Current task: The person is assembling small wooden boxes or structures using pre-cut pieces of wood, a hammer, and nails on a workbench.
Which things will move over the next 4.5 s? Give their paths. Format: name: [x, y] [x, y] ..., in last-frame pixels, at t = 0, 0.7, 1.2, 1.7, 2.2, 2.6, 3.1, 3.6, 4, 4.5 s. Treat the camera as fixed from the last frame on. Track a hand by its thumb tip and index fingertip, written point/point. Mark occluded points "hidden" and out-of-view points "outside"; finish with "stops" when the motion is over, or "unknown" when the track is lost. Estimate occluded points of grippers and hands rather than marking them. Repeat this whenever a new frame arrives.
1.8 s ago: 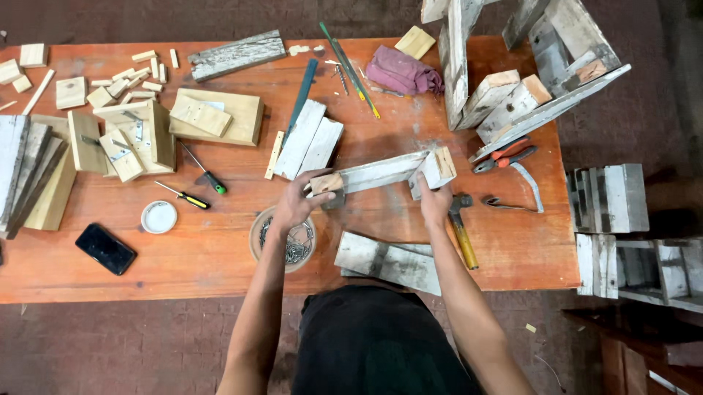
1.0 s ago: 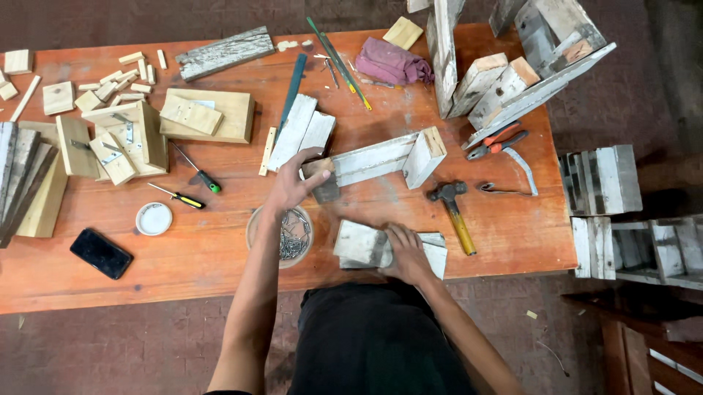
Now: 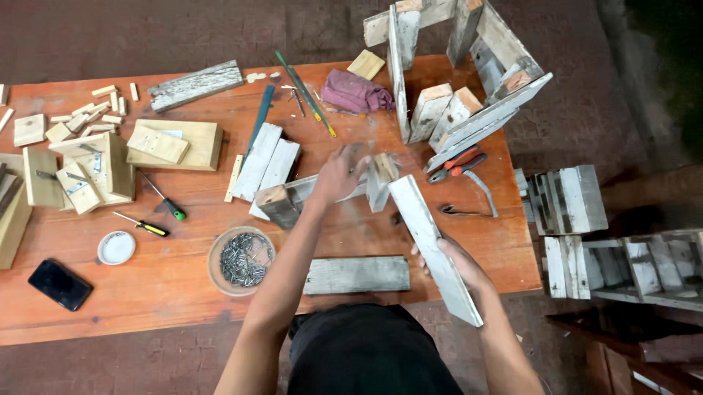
wooden frame of slats and two blocks: [324, 190] [326, 186] [328, 191] [330, 188] [329, 189] [328, 189] [325, 188] [319, 183] [383, 127] [337, 164]
white plank with a dark stripe: [435, 250] [420, 224] [426, 224] [419, 223] [416, 225] [414, 226] [413, 225] [426, 226] [438, 187] [408, 184]
left hand: [370, 159]/[362, 147] [381, 151]/[378, 157] [384, 151]/[382, 168] [396, 156]/[388, 159] [393, 159]/[391, 161] [393, 157]/[391, 164] [406, 186]/[391, 152] [387, 180]/[369, 148] [368, 156]/[343, 115] [333, 204]/[296, 180]
right hand: [434, 238]/[416, 231] [407, 208]/[404, 206] [411, 208]/[403, 213] [408, 211]/[404, 208] [408, 214]/[404, 211] [406, 215]/[403, 211] [404, 214]/[397, 224] [419, 213]/[411, 228] [433, 179]/[432, 173] [405, 179]/[415, 150]

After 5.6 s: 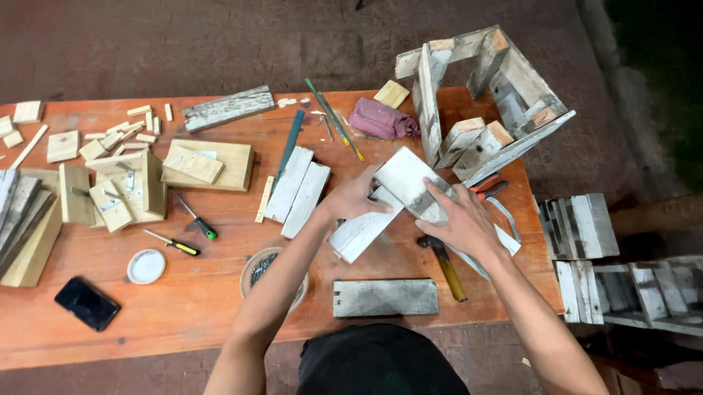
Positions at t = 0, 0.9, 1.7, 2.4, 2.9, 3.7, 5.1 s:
left hand: [398, 212]/[389, 164] [385, 196]/[386, 162] [384, 195]/[387, 162] [382, 195]/[389, 165] [386, 194]/[386, 158] [383, 194]/[386, 161] [386, 161]/[391, 148]
right hand: [417, 224]/[426, 185] [416, 226]/[424, 185] [419, 224]/[426, 183] [420, 226]/[427, 184] [416, 224]/[424, 183] [415, 224]/[422, 183] [387, 239]/[389, 241]

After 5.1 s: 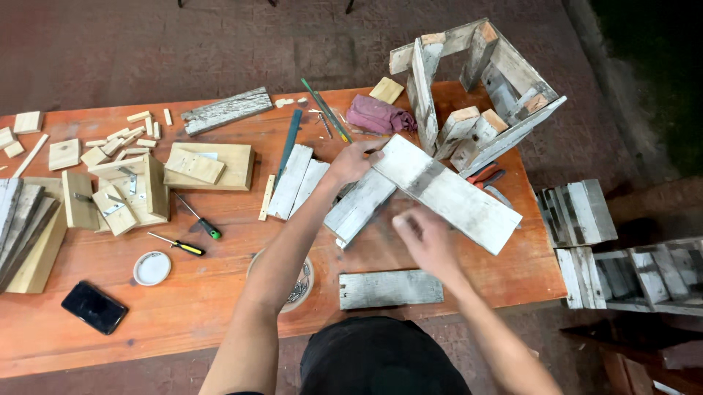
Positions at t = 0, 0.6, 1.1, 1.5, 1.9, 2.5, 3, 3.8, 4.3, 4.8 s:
wooden frame of slats and two blocks: [360, 206] [363, 210] [373, 212] [370, 217] [371, 217] [372, 216] [373, 215] [371, 218] [372, 218] [366, 216]
white plank with a dark stripe: [447, 193] [446, 187] [421, 148] stops
left hand: [387, 151]/[391, 139] [383, 154]/[382, 143] [359, 156]/[347, 134] [349, 162]/[336, 135] [352, 164]/[340, 138] [352, 164]/[340, 140] [352, 161]/[340, 137] [351, 164]/[338, 140] [354, 165]/[341, 137] [317, 239]/[321, 236]
right hand: [393, 224]/[394, 226] [398, 167]/[389, 177] [378, 155]/[375, 165] [370, 165]/[366, 175] [371, 159]/[365, 172] [371, 158]/[364, 171] [375, 159]/[368, 170] [377, 181]/[395, 198] [360, 174]/[350, 157] [361, 174]/[349, 156]

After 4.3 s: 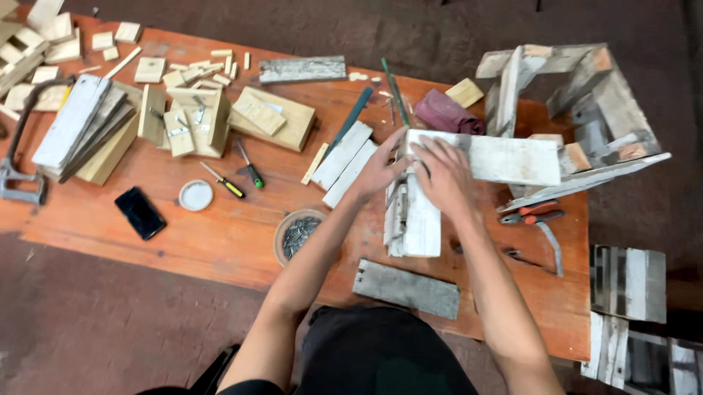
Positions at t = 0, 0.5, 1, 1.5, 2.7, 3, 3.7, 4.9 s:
round plastic tub of nails: [303, 238] [303, 238] [316, 238] [337, 240] stops
left hand: [414, 156]/[409, 124] [351, 217]/[355, 215] [348, 241]/[340, 220] [359, 228]/[354, 228] [359, 237]/[356, 233] [354, 230]/[355, 225] [359, 240]/[358, 231] [385, 155]/[383, 149]

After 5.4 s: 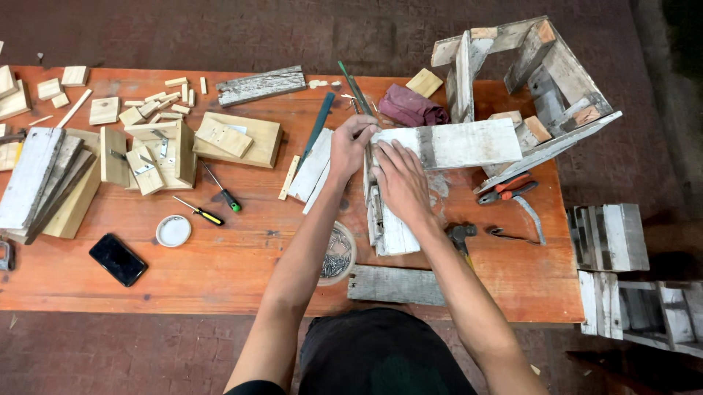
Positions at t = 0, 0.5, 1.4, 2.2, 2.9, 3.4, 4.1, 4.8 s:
hammer with yellow handle: [462, 246] [462, 246] [462, 246] [462, 246] [462, 246] [460, 242] [458, 238] [432, 139]
left hand: [375, 126]/[378, 119] [387, 132]/[391, 127] [385, 136]/[387, 137] [389, 135]/[388, 134] stops
right hand: [373, 169]/[375, 150] [371, 168]/[374, 151] [374, 174]/[409, 142] [375, 173]/[391, 152] [379, 172]/[389, 151] [468, 196]/[471, 196] [452, 237]/[461, 230] [412, 131]/[424, 112]

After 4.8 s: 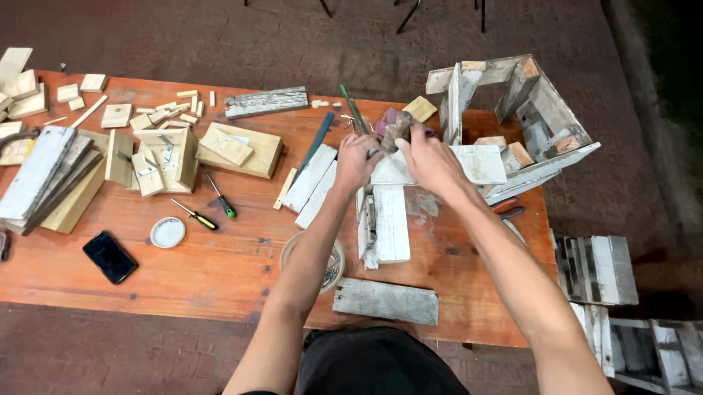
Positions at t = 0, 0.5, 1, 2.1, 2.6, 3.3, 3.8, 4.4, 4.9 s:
hammer with yellow handle: [415, 151] [410, 148] [412, 149] [406, 150] [402, 150] [419, 150] [514, 166] [502, 177] [458, 161]
right hand: [399, 145]/[412, 130] [392, 142]/[408, 125] [396, 147]/[408, 129] [392, 150]/[403, 129] [388, 152]/[399, 131] [395, 148]/[409, 136] [496, 133]/[503, 141] [483, 153]/[488, 162] [423, 151]/[442, 154]

